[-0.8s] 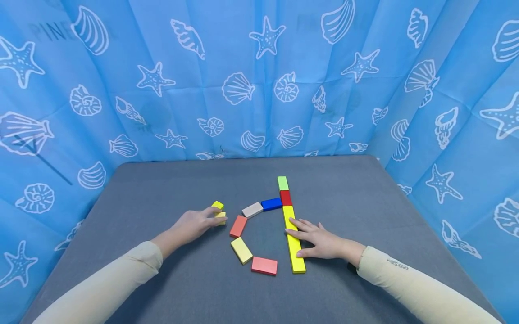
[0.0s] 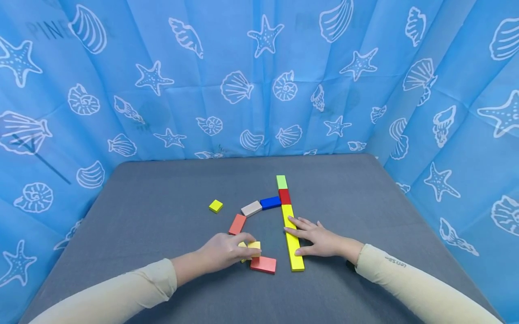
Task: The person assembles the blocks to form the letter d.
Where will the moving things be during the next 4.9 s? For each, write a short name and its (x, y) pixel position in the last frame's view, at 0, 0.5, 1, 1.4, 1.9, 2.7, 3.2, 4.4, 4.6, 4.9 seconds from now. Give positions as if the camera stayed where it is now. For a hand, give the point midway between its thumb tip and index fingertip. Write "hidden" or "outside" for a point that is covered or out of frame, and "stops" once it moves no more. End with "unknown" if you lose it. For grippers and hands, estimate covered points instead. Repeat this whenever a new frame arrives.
small pale yellow square block: (254, 248) (284, 266) stops
left hand: (260, 257) (291, 275) (294, 276) (292, 275) (293, 275) (292, 272) (292, 274) (280, 267) (270, 261) (254, 259)

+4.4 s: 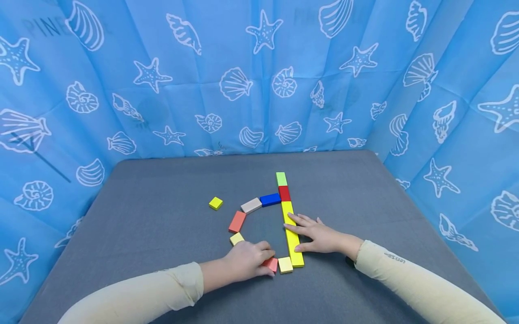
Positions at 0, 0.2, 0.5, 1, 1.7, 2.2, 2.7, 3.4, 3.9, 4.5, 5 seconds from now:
pale yellow rectangular block: (237, 238) (240, 244) (245, 252) (247, 254) (243, 249) stops
left hand: (280, 264) (270, 258) (253, 256) (254, 258) (242, 239) (246, 240) (249, 235) (249, 235) (247, 232) (222, 207) (222, 207)

